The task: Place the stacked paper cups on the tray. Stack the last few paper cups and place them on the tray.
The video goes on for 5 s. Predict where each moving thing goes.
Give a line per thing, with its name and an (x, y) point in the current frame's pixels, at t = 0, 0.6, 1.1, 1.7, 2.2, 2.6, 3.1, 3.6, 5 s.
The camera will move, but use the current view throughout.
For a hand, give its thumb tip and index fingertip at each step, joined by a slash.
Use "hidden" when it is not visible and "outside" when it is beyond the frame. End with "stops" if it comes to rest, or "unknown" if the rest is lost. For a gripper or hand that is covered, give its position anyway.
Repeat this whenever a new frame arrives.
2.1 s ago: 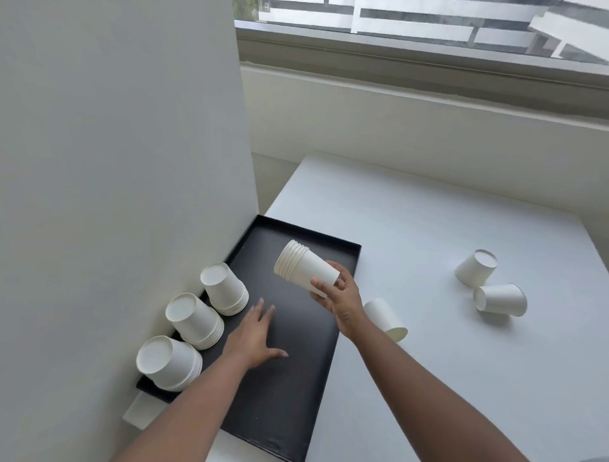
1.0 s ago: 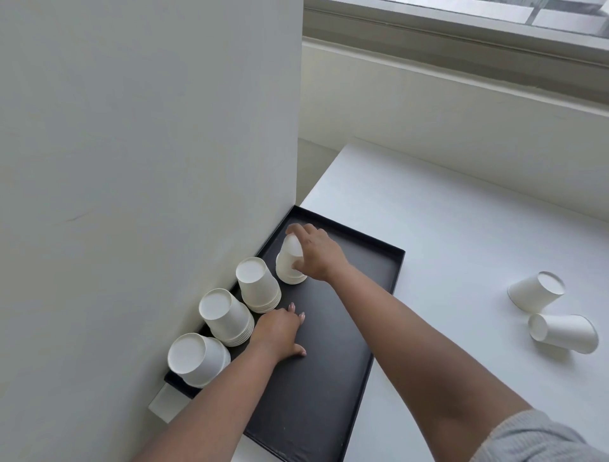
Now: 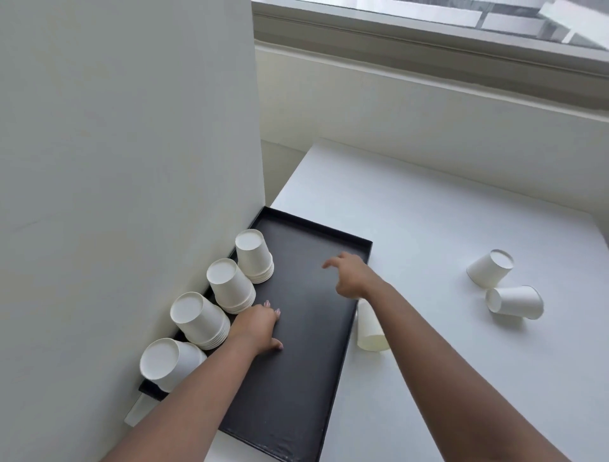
white paper cup: (371, 327) (399, 340) (451, 316) (475, 272) (476, 260) (470, 262) (472, 261) (467, 253) (467, 262)
white paper cup: (515, 301) (515, 301) (515, 301) (509, 300) (502, 302) (471, 259) (424, 256) (406, 256) (410, 261)
white paper cup: (490, 268) (490, 268) (490, 268) (490, 268) (490, 268) (490, 268) (490, 268) (490, 268) (478, 252)
left hand: (281, 344)/(279, 303) (305, 311)/(305, 297) (406, 334)/(401, 276) (418, 302)/(410, 272) (422, 294)/(413, 265) (422, 294)/(407, 267) (427, 290)/(406, 262) (420, 280)/(402, 253) (423, 288)/(406, 259)
right hand: (343, 281)/(322, 262) (395, 318)/(380, 301) (422, 301)/(416, 302) (525, 294)/(520, 291) (523, 304)/(530, 300) (500, 265)/(499, 254) (446, 268)/(434, 256) (459, 276)/(460, 251) (482, 243)/(487, 248)

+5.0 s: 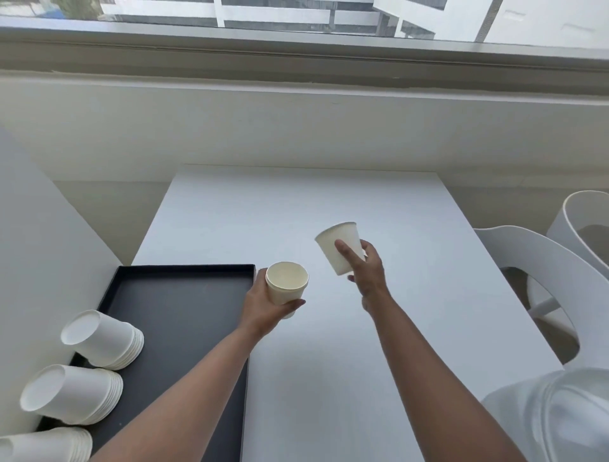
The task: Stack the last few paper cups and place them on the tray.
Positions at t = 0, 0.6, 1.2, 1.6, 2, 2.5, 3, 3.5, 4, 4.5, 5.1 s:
white paper cup: (285, 293) (292, 312) (301, 339) (322, 353) (403, 395) outside outside outside outside outside outside
white paper cup: (286, 277) (281, 302) hidden hidden hidden hidden hidden hidden hidden hidden hidden
white paper cup: (341, 248) (307, 269) (306, 312) (328, 329) (411, 368) outside outside outside outside outside hidden
left hand: (302, 301)/(280, 278) (315, 321)/(295, 287) (324, 348)/(305, 306) (348, 370)/(334, 330) (427, 426)/(401, 344) outside/(510, 461) outside outside outside outside outside
right hand: (335, 242)/(349, 241) (293, 284)/(307, 259) (304, 310)/(313, 275) (337, 343)/(326, 329) (478, 401)/(455, 382) outside outside outside outside outside outside

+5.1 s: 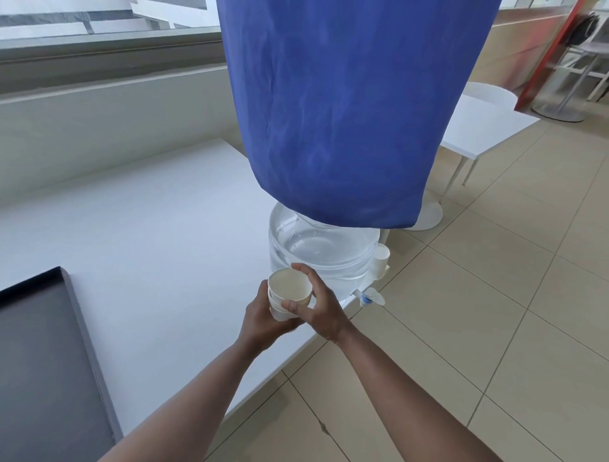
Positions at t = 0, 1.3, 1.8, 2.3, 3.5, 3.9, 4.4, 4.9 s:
white paper cup: (284, 313) (292, 300) (291, 300) (290, 307) (228, 312) (204, 306) (146, 292) (106, 317)
white paper cup: (379, 260) (377, 262) (381, 267) (398, 276) (222, 275) (199, 265) (154, 259) (112, 293)
left hand: (304, 321)/(286, 284) (310, 306)/(287, 272) (309, 305)/(287, 271) (308, 314)/(286, 277) (247, 317)/(230, 292) (224, 306)/(205, 271) (170, 290)/(148, 257) (131, 318)/(96, 292)
right hand: (281, 302)/(290, 267) (373, 274)/(379, 242) (379, 271)/(394, 256) (406, 277)/(399, 267) (220, 303)/(229, 259) (184, 287)/(206, 238) (139, 285)/(149, 249) (108, 280)/(94, 278)

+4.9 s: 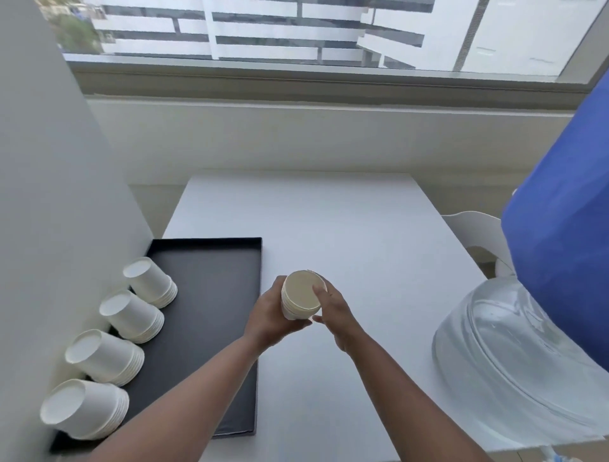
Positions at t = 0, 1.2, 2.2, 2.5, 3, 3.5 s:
white paper cup: (297, 311) (171, 361) (136, 382) (138, 392) (141, 399) (135, 402)
left hand: (310, 321)/(298, 286) (169, 417)/(172, 393) outside outside (135, 436)/(141, 434) outside/(149, 458)
right hand: (311, 282)/(303, 274) (182, 397)/(159, 340) (170, 392)/(133, 386) (139, 406)/(121, 360) (147, 409)/(120, 373) (145, 418)/(112, 377)

